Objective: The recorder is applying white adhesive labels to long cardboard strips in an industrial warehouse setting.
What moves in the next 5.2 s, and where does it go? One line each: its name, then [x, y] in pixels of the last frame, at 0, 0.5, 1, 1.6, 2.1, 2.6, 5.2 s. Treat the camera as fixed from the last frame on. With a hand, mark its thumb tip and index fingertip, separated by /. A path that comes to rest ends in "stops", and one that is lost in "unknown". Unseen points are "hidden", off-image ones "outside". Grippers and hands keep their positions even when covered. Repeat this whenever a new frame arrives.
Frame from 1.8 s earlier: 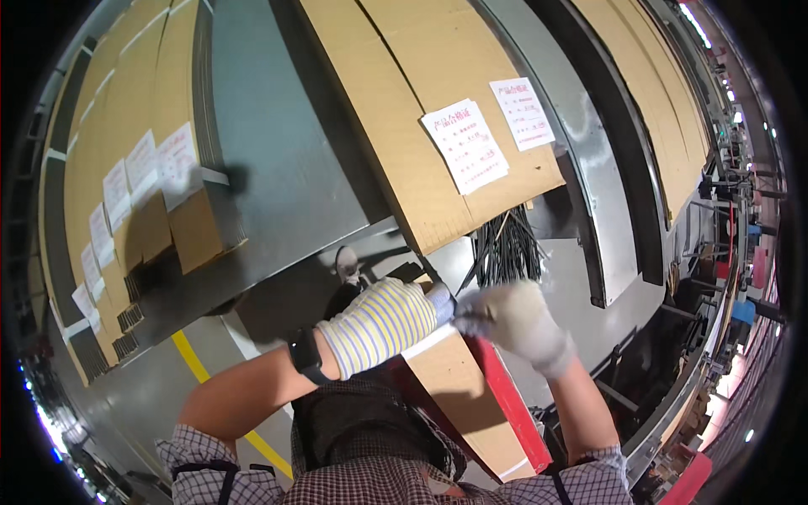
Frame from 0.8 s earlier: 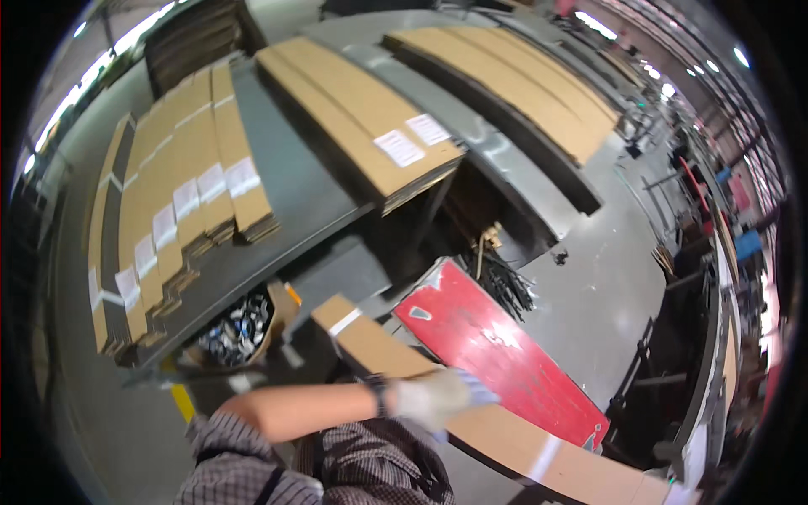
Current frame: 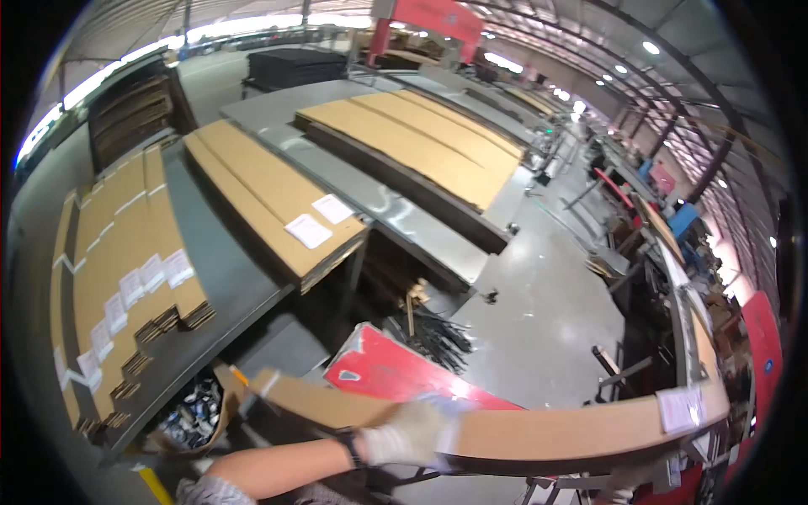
taped bundle of long cardboard strips: [486, 436] [252, 266] [189, 200] stops
taped bundle of long cardboard strips: [237, 196] [237, 196] [237, 196] [237, 196] [237, 196] [237, 196] [270, 237]
roll of white tape with blue cutter: hidden hidden hidden [395, 219] [333, 200] [381, 179] [353, 304]
white label with red print: [308, 231] [308, 231] [308, 231] [307, 246] [299, 207] [287, 252] [344, 309]
left hand: [444, 462]/[470, 405] [282, 277]/[284, 274] [312, 251]/[301, 226] [299, 249]/[285, 222] [302, 215]/[301, 215] [277, 259]/[261, 231] [331, 317]/[343, 318]
right hand: [659, 428]/[660, 408] [385, 426]/[370, 418] [457, 386]/[456, 390] [383, 238]/[385, 233] [324, 216]/[328, 206] [355, 211]/[360, 187] [353, 316]/[352, 312]

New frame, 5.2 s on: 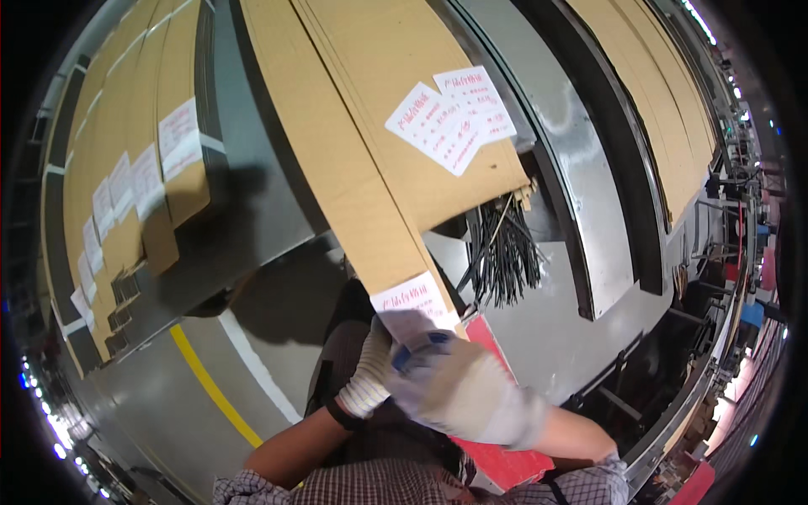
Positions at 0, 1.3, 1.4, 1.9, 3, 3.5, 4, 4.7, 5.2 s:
taped bundle of long cardboard strips: [322, 133] [419, 247] [423, 250] [399, 264] [461, 377] [469, 405] [469, 405] [470, 404] [480, 411]
roll of white tape with blue cutter: [427, 351] [488, 289] [493, 286] [352, 364] [456, 267] [449, 388] [468, 361] [491, 327] hidden
white label with red print: [414, 308] [469, 457] [476, 459] [464, 465] hidden hidden hidden hidden hidden
left hand: [389, 319]/[409, 305] [375, 328]/[375, 314] [388, 315]/[388, 297] [346, 336]/[367, 338] [414, 301]/[412, 277] [390, 418]/[383, 413] [442, 311]/[450, 290] [440, 307]/[440, 290] [484, 431]/[496, 408]
right hand: [417, 380]/[419, 371] [464, 304]/[471, 292] [464, 307]/[470, 295] [407, 352]/[459, 296] [417, 297]/[442, 294] [458, 419]/[430, 394] [437, 351]/[477, 288] [447, 352]/[447, 337] [564, 468]/[572, 461]

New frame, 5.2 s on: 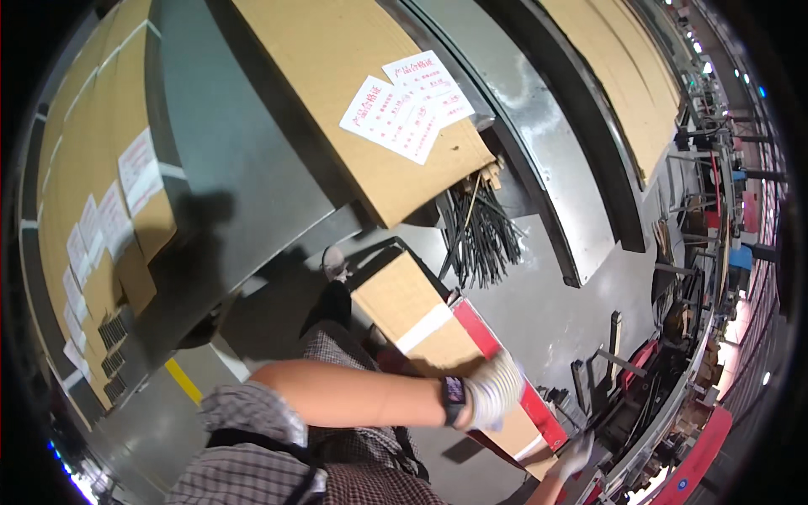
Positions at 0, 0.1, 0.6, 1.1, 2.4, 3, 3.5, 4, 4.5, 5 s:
taped bundle of long cardboard strips: [473, 391] [463, 366] [463, 504] [410, 451] [157, 88] stops
taped bundle of long cardboard strips: [335, 44] [335, 44] [335, 44] [335, 44] [335, 44] [324, 14] [313, 26] [315, 69] [342, 138] [362, 138]
roll of white tape with blue cutter: hidden hidden hidden hidden hidden hidden hidden [453, 222] [529, 247] [510, 222]
white label with red print: hidden [546, 484] outside [418, 463] [172, 161] stops
white label with red print: [393, 120] [393, 120] [393, 120] [393, 120] [386, 117] [349, 140] [363, 179] [387, 200] [430, 279] [445, 273]
left hand: [482, 410]/[488, 385] [501, 412]/[512, 398] [396, 462]/[428, 425] [409, 471]/[434, 414] [377, 197]/[376, 132] [350, 151]/[330, 143] [374, 191]/[333, 180] [399, 212]/[360, 195] [439, 305]/[387, 282] [396, 340]/[387, 333]
right hand: [573, 431]/[579, 422] [560, 466]/[563, 463] [584, 504]/[597, 498] [450, 430]/[468, 408] [420, 216]/[399, 214] [390, 202]/[374, 200] [413, 235]/[395, 224] [426, 259]/[419, 236] [504, 306]/[503, 265] [498, 269]/[492, 257]

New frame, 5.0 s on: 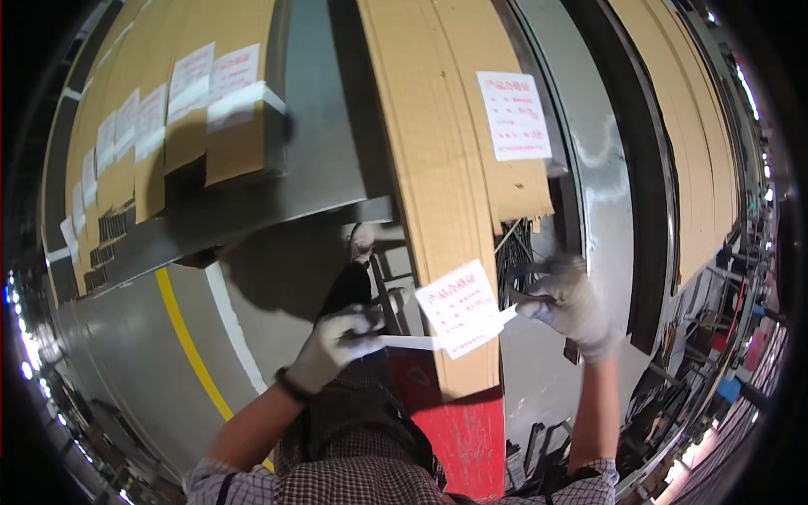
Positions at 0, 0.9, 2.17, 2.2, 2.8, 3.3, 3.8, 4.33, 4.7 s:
taped bundle of long cardboard strips: [432, 139] [416, 112] [426, 241] [426, 241] [446, 230] [421, 230] [445, 312] [470, 407] [478, 403]
roll of white tape with blue cutter: [545, 284] [432, 349] [527, 313] [538, 284] [360, 330] [536, 301] [504, 300] [460, 392] [516, 307]
white label with red print: [461, 308] [454, 301] [479, 468] [479, 468] [480, 476] [493, 467] hidden hidden hidden
left hand: [386, 350]/[380, 340] [427, 335]/[433, 321] [362, 373]/[360, 368] [364, 354]/[362, 349] [371, 319]/[383, 312] [448, 338]/[437, 294] [440, 321]/[431, 285] [415, 428]/[406, 409] [414, 334]/[416, 292]
right hand: [514, 326]/[513, 310] [412, 393]/[419, 364] [488, 369]/[478, 352] [504, 341]/[499, 325] [429, 354]/[500, 298] [483, 334]/[476, 323] [441, 310]/[469, 308] [430, 434]/[423, 407] [496, 322]/[496, 312]

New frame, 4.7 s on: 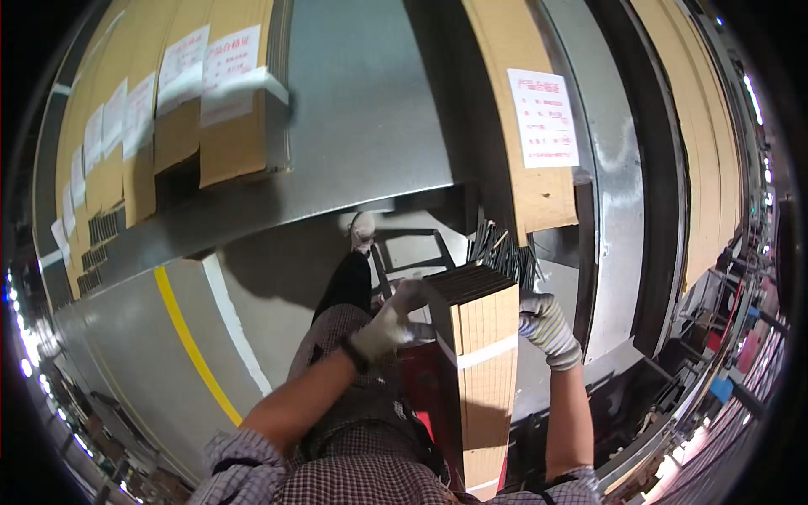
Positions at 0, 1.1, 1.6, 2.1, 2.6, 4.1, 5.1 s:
taped bundle of long cardboard strips: [486, 404] [494, 421] [467, 387] outside [397, 472] outside outside
stack of long cardboard strips: [508, 35] [508, 35] [508, 35] [508, 35] [508, 35] [508, 35] [509, 0]
roll of white tape with blue cutter: [528, 309] [515, 295] hidden hidden hidden [579, 290] [561, 197]
white label with red print: hidden hidden hidden outside [391, 497] outside outside
left hand: [421, 332]/[424, 289] [471, 337]/[489, 316] [475, 444]/[491, 437] [358, 449]/[405, 437] [372, 483]/[404, 450] [434, 106]/[390, 58] [483, 97]/[452, 60]
right hand: [507, 325]/[507, 313] [507, 303]/[516, 305] [497, 504]/[505, 503] outside/[475, 501] [403, 493]/[459, 459] [515, 297]/[540, 302] [503, 251]/[522, 214]

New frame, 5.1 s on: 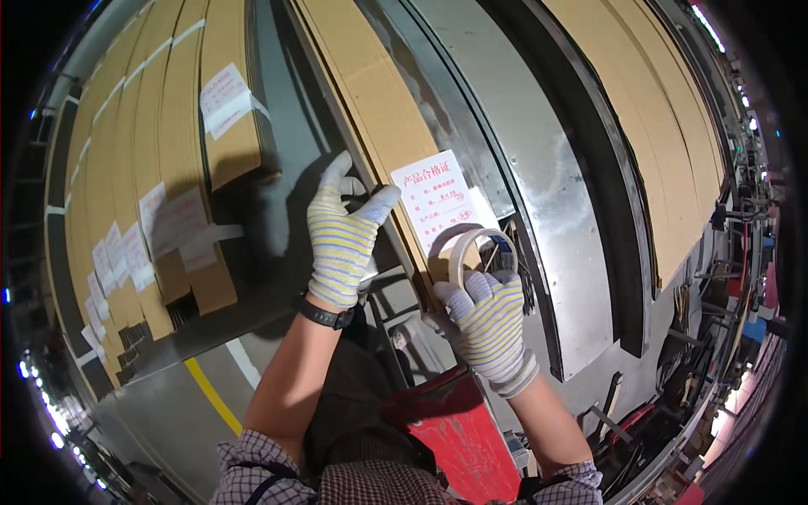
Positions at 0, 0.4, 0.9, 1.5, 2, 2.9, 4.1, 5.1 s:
stack of long cardboard strips: [376, 101] [375, 101] [373, 103] [372, 101] [374, 99] [385, 215] [398, 261] [380, 250]
roll of white tape with blue cutter: [484, 259] [482, 257] [480, 255] [489, 257] [489, 295] [487, 350] hidden [469, 361]
white label with red print: [436, 202] [443, 203] [439, 203] [436, 205] [438, 205] [444, 376] [444, 372] [433, 374]
left hand: [392, 190]/[362, 158] [402, 181]/[360, 149] [388, 177]/[359, 148] [386, 175]/[360, 147] [378, 177]/[364, 167] [409, 347]/[376, 308] [446, 370]/[419, 313] [384, 348]/[392, 325]
right hand: [438, 317]/[445, 286] [427, 327]/[444, 284] [445, 318]/[442, 285] [442, 318]/[458, 281] [465, 232]/[442, 242] [443, 386]/[436, 358] [471, 384]/[472, 328] [426, 408]/[461, 380]

